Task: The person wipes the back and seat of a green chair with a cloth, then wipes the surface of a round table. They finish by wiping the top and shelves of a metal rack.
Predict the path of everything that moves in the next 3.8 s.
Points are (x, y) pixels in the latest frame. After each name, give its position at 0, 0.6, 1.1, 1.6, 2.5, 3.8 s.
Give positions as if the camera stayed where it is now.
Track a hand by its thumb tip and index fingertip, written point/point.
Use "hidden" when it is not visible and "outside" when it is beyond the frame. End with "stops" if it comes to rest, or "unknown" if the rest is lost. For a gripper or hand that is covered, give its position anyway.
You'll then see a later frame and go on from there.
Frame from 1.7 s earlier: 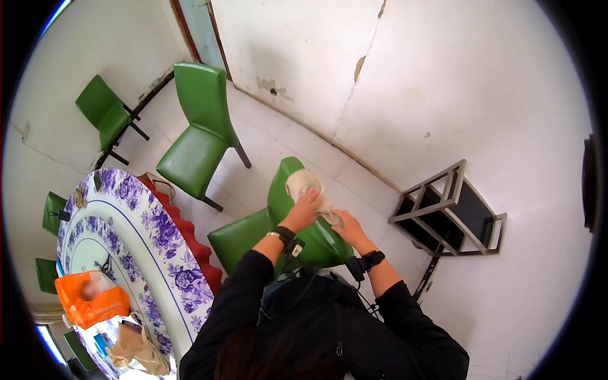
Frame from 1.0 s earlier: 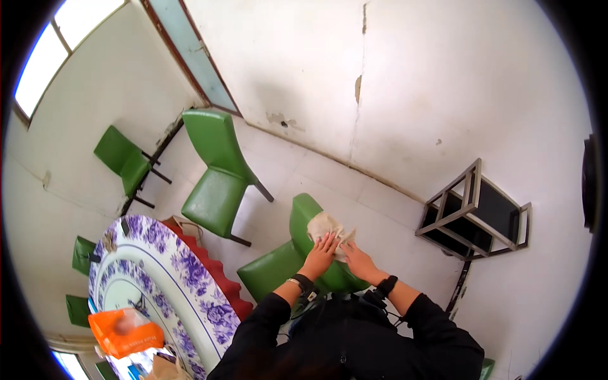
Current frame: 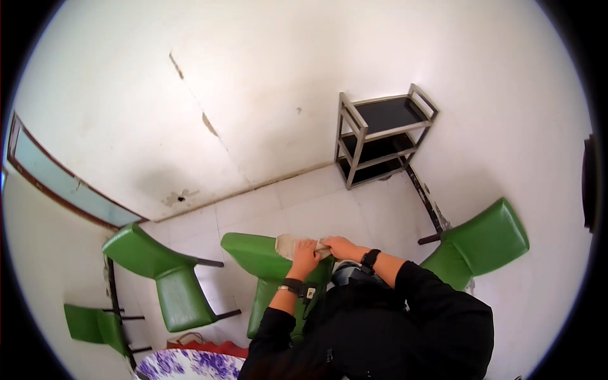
beige cleaning cloth: (297, 247) (302, 247) (396, 206) (391, 171) (359, 122) (371, 137)
left hand: (317, 254)/(317, 242) (317, 246)/(315, 244) (384, 201)/(380, 206) (381, 167)/(380, 168) (365, 133)/(362, 124) (367, 135)/(368, 134)
right hand: (330, 248)/(324, 246) (330, 242)/(327, 242) (400, 196)/(393, 197) (402, 165)/(395, 165) (369, 130)/(363, 123) (373, 135)/(367, 136)

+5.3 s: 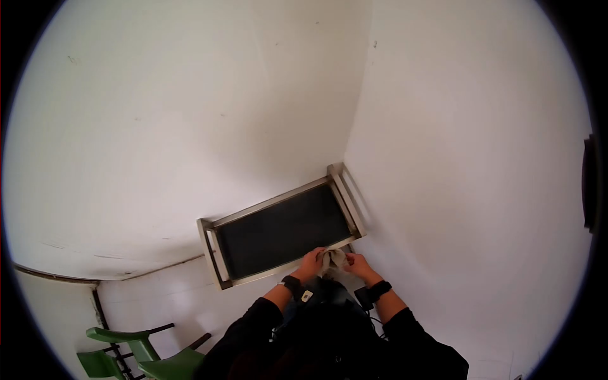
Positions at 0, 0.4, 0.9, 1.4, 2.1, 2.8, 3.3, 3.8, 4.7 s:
beige cleaning cloth: (333, 260) (353, 219) (339, 210) (324, 181) (351, 259) (304, 282) (272, 286) (242, 277) (342, 255)
left hand: (321, 257)/(325, 248) (351, 237)/(357, 220) (346, 231)/(351, 215) (335, 189)/(336, 179) (347, 255)/(356, 250) (287, 283)/(289, 275) (258, 290)/(262, 281) (241, 287)/(236, 276) (341, 263)/(342, 263)
right hand: (343, 266)/(341, 258) (363, 233)/(363, 226) (345, 233)/(346, 219) (334, 198)/(337, 186) (350, 265)/(352, 256) (311, 270)/(307, 265) (283, 276)/(281, 273) (249, 282)/(245, 276) (345, 263)/(347, 256)

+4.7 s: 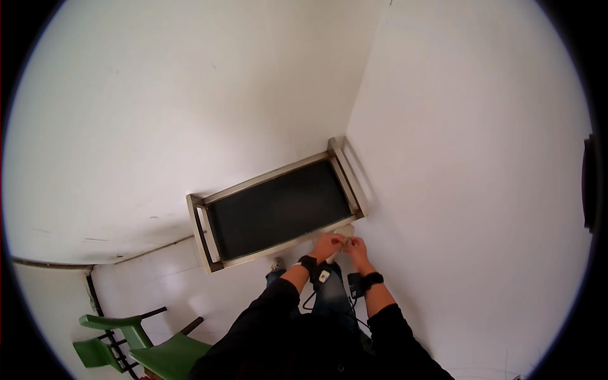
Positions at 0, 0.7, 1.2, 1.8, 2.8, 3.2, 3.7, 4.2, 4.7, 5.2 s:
beige cleaning cloth: (342, 236) (268, 243) (251, 232) (238, 217) (325, 212) (314, 193) (233, 234) (321, 217) (263, 238) (233, 264)
left hand: (341, 244)/(343, 244) (249, 247)/(251, 239) (248, 257)/(252, 249) (244, 242)/(239, 226) (319, 239)/(325, 225) (303, 217)/(310, 203) (233, 263)/(232, 246) (305, 243)/(319, 231) (247, 263)/(260, 252) (219, 268)/(225, 263)
right hand: (345, 245)/(347, 237) (288, 235)/(284, 227) (278, 246)/(275, 240) (251, 237)/(245, 223) (326, 237)/(330, 220) (317, 212)/(318, 197) (244, 249)/(241, 240) (334, 238)/(332, 223) (270, 259)/(269, 249) (246, 266)/(251, 263)

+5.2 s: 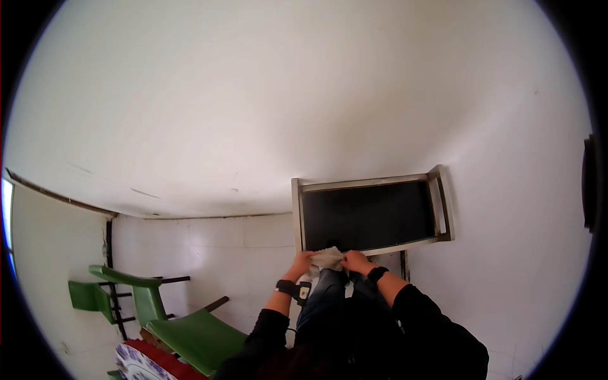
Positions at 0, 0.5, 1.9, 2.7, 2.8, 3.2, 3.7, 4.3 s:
beige cleaning cloth: (326, 259) (300, 229) (297, 219) (376, 215) (396, 217) (447, 206) (446, 200) (437, 187)
left hand: (308, 261)/(315, 257) (298, 252)/(297, 239) (294, 230)/(293, 221) (380, 213)/(382, 203) (398, 212)/(399, 200) (441, 209)/(443, 198) (445, 224)/(454, 213) (443, 203)/(447, 196)
right hand: (341, 265)/(345, 262) (310, 263)/(303, 251) (300, 241)/(293, 230) (381, 231)/(381, 209) (401, 219)/(400, 206) (459, 204)/(458, 200) (451, 227)/(454, 215) (444, 211)/(444, 205)

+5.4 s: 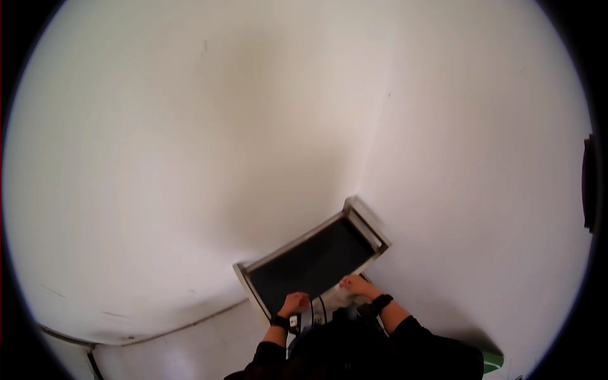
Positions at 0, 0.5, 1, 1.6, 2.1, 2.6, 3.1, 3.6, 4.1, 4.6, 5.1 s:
beige cleaning cloth: (328, 301) (340, 292) (360, 313) (338, 364) outside outside outside outside outside outside outside
left hand: (302, 295)/(308, 295) (329, 299)/(329, 292) (344, 316)/(345, 310) (333, 368)/(332, 349) outside outside outside outside outside outside outside
right hand: (341, 283)/(339, 285) (351, 289)/(349, 288) (382, 299)/(376, 297) (347, 360)/(345, 355) outside outside outside outside outside outside outside

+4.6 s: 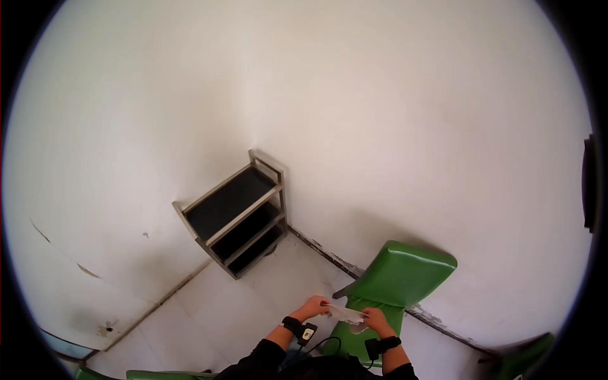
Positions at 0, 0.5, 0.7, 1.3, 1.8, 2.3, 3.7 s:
beige cleaning cloth: (346, 315) (387, 331) (392, 333) (373, 337) (375, 326) (422, 299) (427, 258)
left hand: (330, 307)/(328, 307) (376, 324)/(374, 325) (382, 323)/(380, 324) (370, 326)/(367, 326) (362, 321)/(358, 320) (415, 307)/(412, 305) (428, 271)/(427, 255)
right hand: (361, 318)/(362, 314) (402, 330)/(402, 328) (404, 332)/(403, 332) (381, 348)/(381, 347) (392, 318)/(389, 317) (438, 289)/(434, 290) (439, 271)/(440, 254)

